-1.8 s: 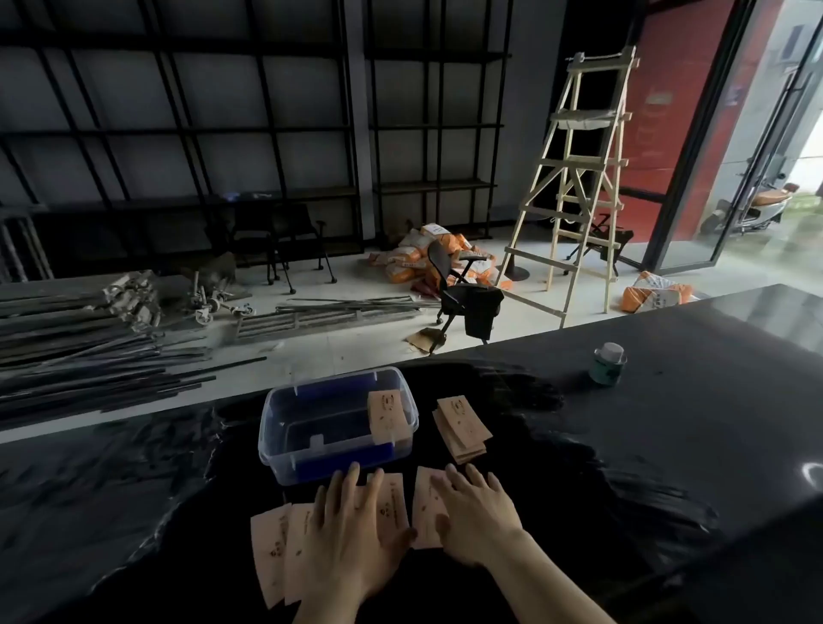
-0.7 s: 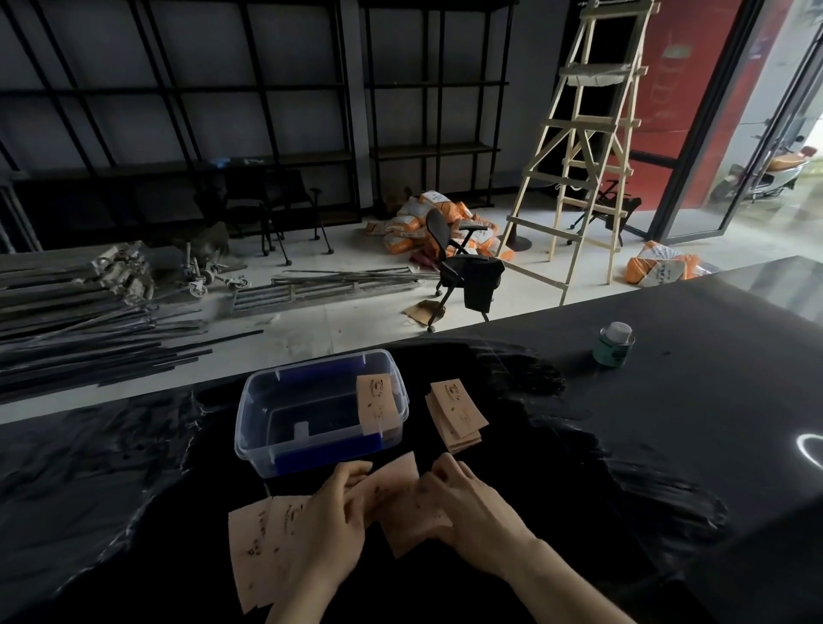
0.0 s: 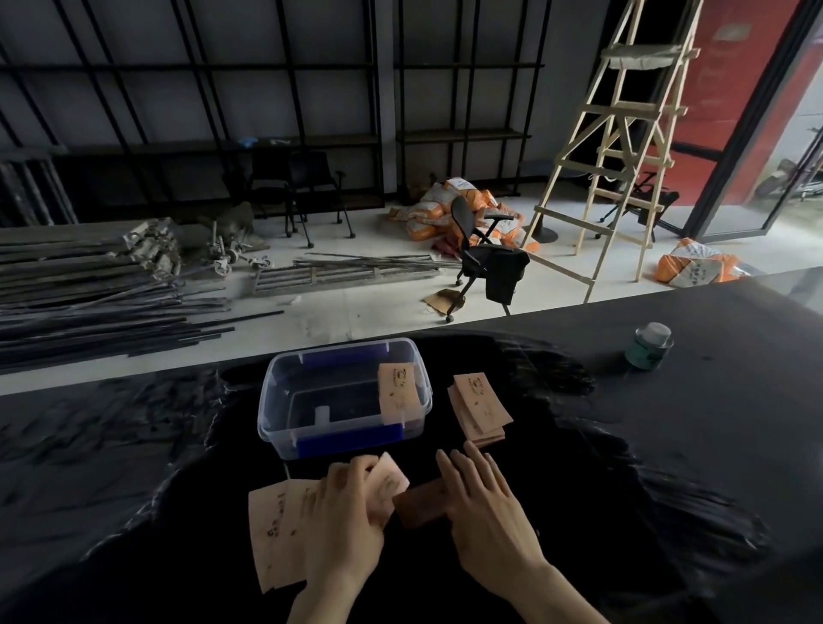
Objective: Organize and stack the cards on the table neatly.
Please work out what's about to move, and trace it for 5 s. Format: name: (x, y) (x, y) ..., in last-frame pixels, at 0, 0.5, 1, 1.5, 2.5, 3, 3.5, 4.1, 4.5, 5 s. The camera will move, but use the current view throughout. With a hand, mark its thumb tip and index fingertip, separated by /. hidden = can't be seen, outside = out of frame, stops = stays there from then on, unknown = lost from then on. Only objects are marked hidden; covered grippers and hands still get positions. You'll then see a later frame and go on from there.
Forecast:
stack of brown cards: (423, 503) (425, 504) (402, 503) (390, 506) (396, 497) (394, 491) (400, 484) (426, 440) (486, 396) (479, 401)
brown paper card: (296, 530) (296, 530) (296, 530) (359, 481) hidden hidden hidden hidden hidden hidden
small pile of brown cards: (480, 408) (480, 408) (480, 408) (480, 408) (480, 408) (480, 408) (480, 408) (480, 408) (480, 408) (482, 427)
left hand: (390, 506)/(380, 455) (416, 480)/(433, 468) (344, 481)/(332, 452) (351, 477)/(365, 455) (387, 479)/(403, 462) (391, 513)/(403, 467) (405, 506)/(410, 451) (412, 450)/(410, 437) (482, 394)/(470, 397) (481, 403)/(453, 402)
right hand: (455, 517)/(441, 448) (442, 519)/(434, 441) (425, 501)/(429, 484) (410, 505)/(419, 482) (410, 518)/(417, 451) (406, 502)/(413, 470) (411, 492)/(415, 477) (435, 463)/(461, 435) (497, 407)/(489, 392) (489, 403)/(484, 402)

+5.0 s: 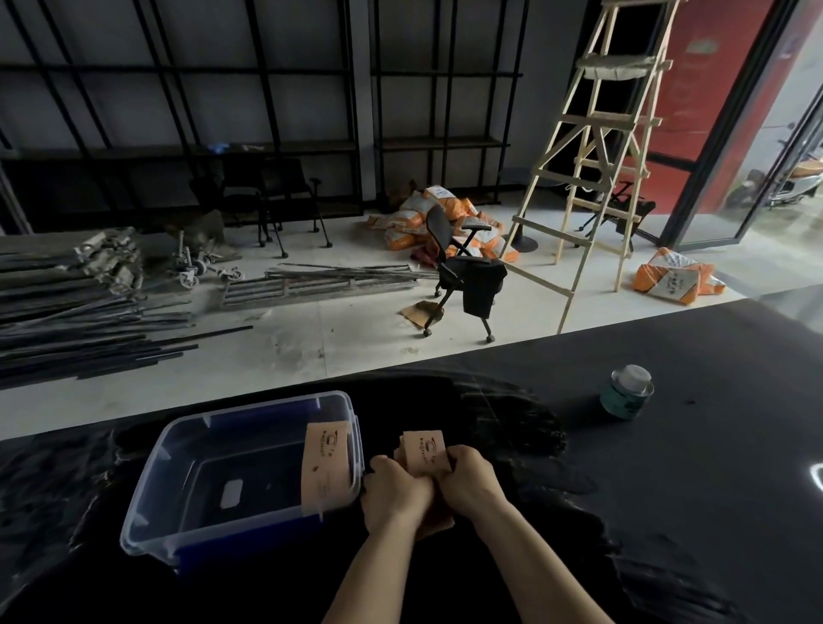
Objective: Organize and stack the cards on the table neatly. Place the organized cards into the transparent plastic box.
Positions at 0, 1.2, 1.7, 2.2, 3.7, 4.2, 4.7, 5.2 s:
stack of brown cards: (426, 471) hidden hidden (286, 611) (245, 622) (245, 617) (217, 546) (171, 517)

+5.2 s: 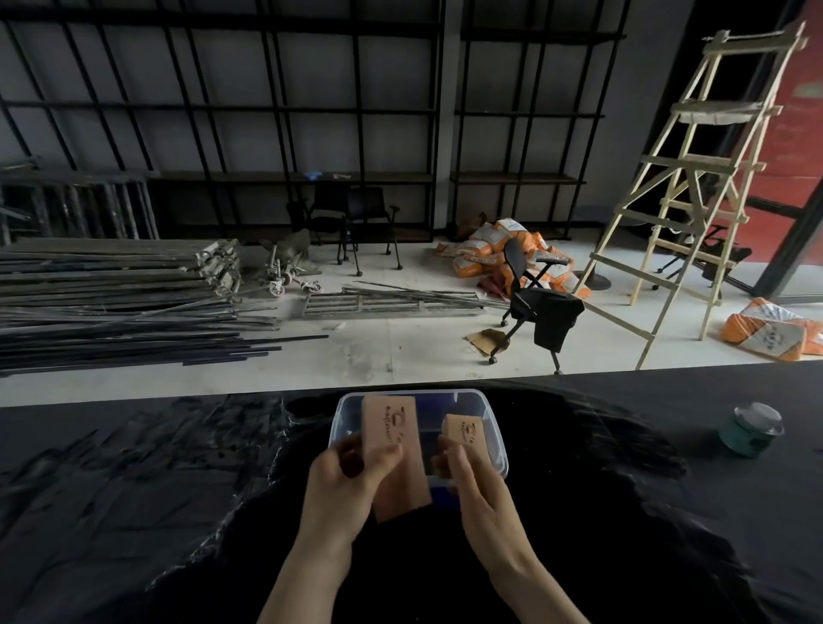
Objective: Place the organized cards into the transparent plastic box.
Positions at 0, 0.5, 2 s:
clear plastic box with blue latches: (419, 444) (425, 476) (410, 481)
stack of brown cards: (395, 457) (385, 449) (431, 486)
left hand: (397, 451)/(392, 442) (389, 433)/(376, 433) (437, 461)/(425, 471)
right hand: (439, 449)/(429, 440) (409, 582)/(414, 526) (516, 507)/(537, 473)

